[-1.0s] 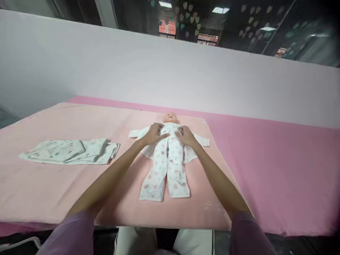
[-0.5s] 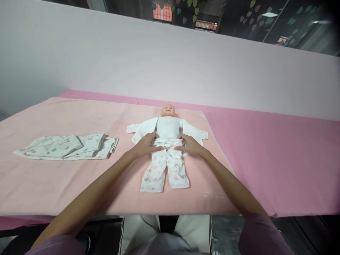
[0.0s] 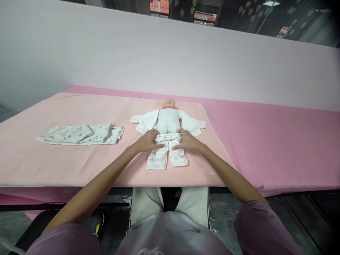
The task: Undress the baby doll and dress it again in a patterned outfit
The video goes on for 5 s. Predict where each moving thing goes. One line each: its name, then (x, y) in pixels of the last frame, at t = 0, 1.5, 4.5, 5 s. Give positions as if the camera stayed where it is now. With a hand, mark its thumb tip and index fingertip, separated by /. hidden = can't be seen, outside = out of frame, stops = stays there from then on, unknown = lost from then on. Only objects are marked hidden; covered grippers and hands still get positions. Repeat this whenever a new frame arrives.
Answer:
pink-patterned baby pants: (168, 149) (178, 198) (60, 173) (61, 164)
left hand: (165, 148)/(160, 139) (173, 198)/(167, 172) (37, 146)/(20, 158) unknown
right hand: (173, 151)/(176, 135) (193, 195)/(195, 172) (97, 173)/(116, 163) (97, 162)/(109, 159)

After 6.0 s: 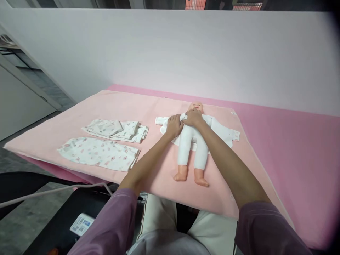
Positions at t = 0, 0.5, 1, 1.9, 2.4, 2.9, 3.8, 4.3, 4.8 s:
baby doll with white body: (194, 135) (195, 134) (200, 133) (196, 134) (191, 132) (194, 132) (301, 155) (307, 157) (310, 158)
pink-patterned baby shirt: (178, 130) (177, 132) (181, 131) (218, 138) (213, 136) (223, 132) stops
left hand: (183, 122)/(182, 116) (177, 121)/(179, 116) (168, 115)/(172, 112) (211, 128)/(210, 120) (202, 118)/(199, 111) (181, 119)/(178, 116) (270, 136)/(256, 133) (258, 137)/(258, 131) (165, 130)/(156, 130)
right hand: (183, 122)/(186, 116) (183, 122)/(184, 116) (191, 118)/(192, 112) (214, 130)/(213, 123) (221, 136)/(221, 131) (219, 130)/(219, 124) (318, 135)/(328, 146) (338, 153)/outside (244, 145)/(249, 149)

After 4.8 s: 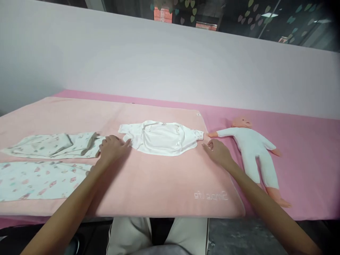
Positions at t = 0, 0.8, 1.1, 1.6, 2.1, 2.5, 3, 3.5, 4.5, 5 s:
pink-patterned baby shirt: (162, 137) (149, 135) (158, 136) (159, 133) (158, 135) (154, 136) (161, 139) (159, 139) (33, 174) (12, 187)
left hand: (128, 139)/(118, 140) (155, 149)/(154, 146) (126, 131)/(123, 128) (124, 120)/(119, 121) (127, 110)/(126, 112) (155, 102)/(154, 107) (156, 125)/(150, 129) (149, 132)/(150, 130) outside (34, 152)/(16, 151)
right hand: (204, 144)/(210, 147) (162, 146)/(163, 143) (194, 134)/(196, 130) (201, 124)/(208, 127) (174, 110)/(176, 113) (151, 118)/(155, 113) (173, 129)/(179, 127) (176, 133)/(176, 132) (59, 175)/(79, 159) (97, 223)/(100, 220)

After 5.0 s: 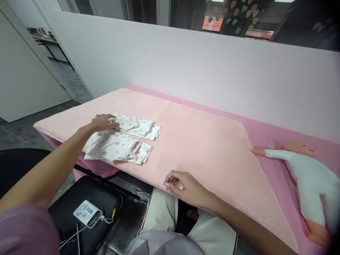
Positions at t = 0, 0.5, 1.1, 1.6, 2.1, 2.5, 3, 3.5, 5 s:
green-patterned baby shirt: (127, 124) (130, 122) (231, 153) (246, 185) (236, 182) (214, 154) (206, 152) (209, 152) (206, 148)
left hand: (123, 124)/(114, 121) (128, 117)/(120, 114) (239, 125)/(235, 100) (247, 172)/(233, 163) (201, 163)/(193, 162) (198, 124)/(189, 124) (187, 126)/(185, 124) (203, 140)/(205, 140) (192, 125)/(195, 126)
right hand: (167, 186)/(166, 186) (189, 193)/(186, 193) (236, 122)/(222, 115) (302, 175)/(269, 166) (308, 186)/(296, 195) (248, 148)/(254, 154) (246, 148)/(246, 148) (199, 158)/(203, 162) (185, 154)/(180, 148)

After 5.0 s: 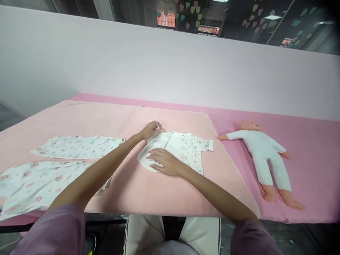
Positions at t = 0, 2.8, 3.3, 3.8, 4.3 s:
baby doll with white body: (263, 150) (245, 143) (187, 149) (189, 152) (192, 152)
green-patterned baby shirt: (175, 151) (186, 156) (186, 156) (164, 156) (166, 155)
left hand: (158, 129)/(162, 129) (215, 130)/(209, 129) (164, 139)/(163, 134) (163, 134)/(162, 134) (161, 136)/(162, 137)

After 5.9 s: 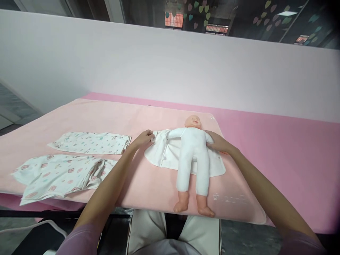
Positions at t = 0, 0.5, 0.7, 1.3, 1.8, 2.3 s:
baby doll with white body: (193, 149) (181, 143) (182, 145) (186, 147) (186, 148) (182, 146)
green-patterned baby shirt: (168, 151) (160, 150) (159, 149) (164, 150) (161, 147) (200, 159)
left hand: (154, 136)/(154, 137) (154, 142)/(157, 138) (155, 140)/(156, 137) (153, 139)/(153, 137) (210, 139)/(210, 135) (204, 133)/(200, 132)
right hand: (207, 142)/(202, 133) (199, 131)/(196, 124) (197, 132)/(193, 126) (201, 139)/(202, 134) (201, 147)/(199, 145) (200, 146)/(201, 147)

